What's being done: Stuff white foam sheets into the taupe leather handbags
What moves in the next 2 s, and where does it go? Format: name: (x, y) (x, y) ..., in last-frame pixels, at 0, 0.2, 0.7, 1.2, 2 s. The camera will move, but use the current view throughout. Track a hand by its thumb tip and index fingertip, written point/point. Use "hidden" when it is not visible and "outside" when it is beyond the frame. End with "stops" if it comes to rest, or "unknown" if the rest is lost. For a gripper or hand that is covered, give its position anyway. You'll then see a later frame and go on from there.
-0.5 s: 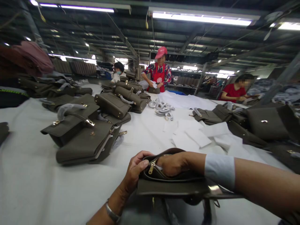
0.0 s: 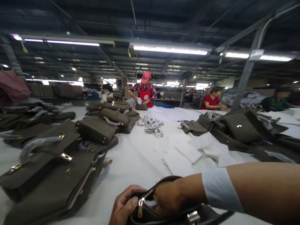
taupe leather handbag: (169, 209) (154, 196) (166, 213) outside outside
white foam sheet: (151, 204) (154, 202) (164, 194) hidden hidden
right hand: (156, 213)/(160, 210) (167, 212)/(169, 208) (186, 180)/(178, 173) (196, 182)/(190, 187) (185, 179)/(185, 187)

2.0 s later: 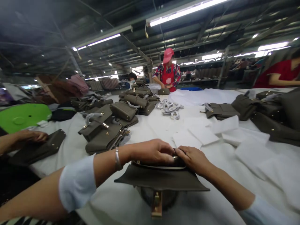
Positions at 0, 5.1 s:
left hand: (176, 160)/(174, 157) (91, 126)/(89, 123)

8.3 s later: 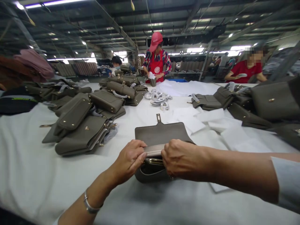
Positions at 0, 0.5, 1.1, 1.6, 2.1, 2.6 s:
taupe leather handbag: (162, 155) (163, 153) (167, 156) (168, 154) (171, 157) (173, 159)
white foam sheet: (225, 183) (225, 183) (225, 183) (220, 164) (220, 172) (251, 150)
left hand: (144, 153)/(144, 159) (142, 153)/(143, 157) (146, 149)/(145, 148) (162, 160)/(164, 157) (162, 168)/(166, 165) (180, 152)/(173, 156)
right hand: (172, 163)/(174, 166) (165, 160)/(167, 162) (207, 155)/(201, 159) (220, 160)/(219, 146) (242, 203)/(217, 161) (260, 148)/(240, 138)

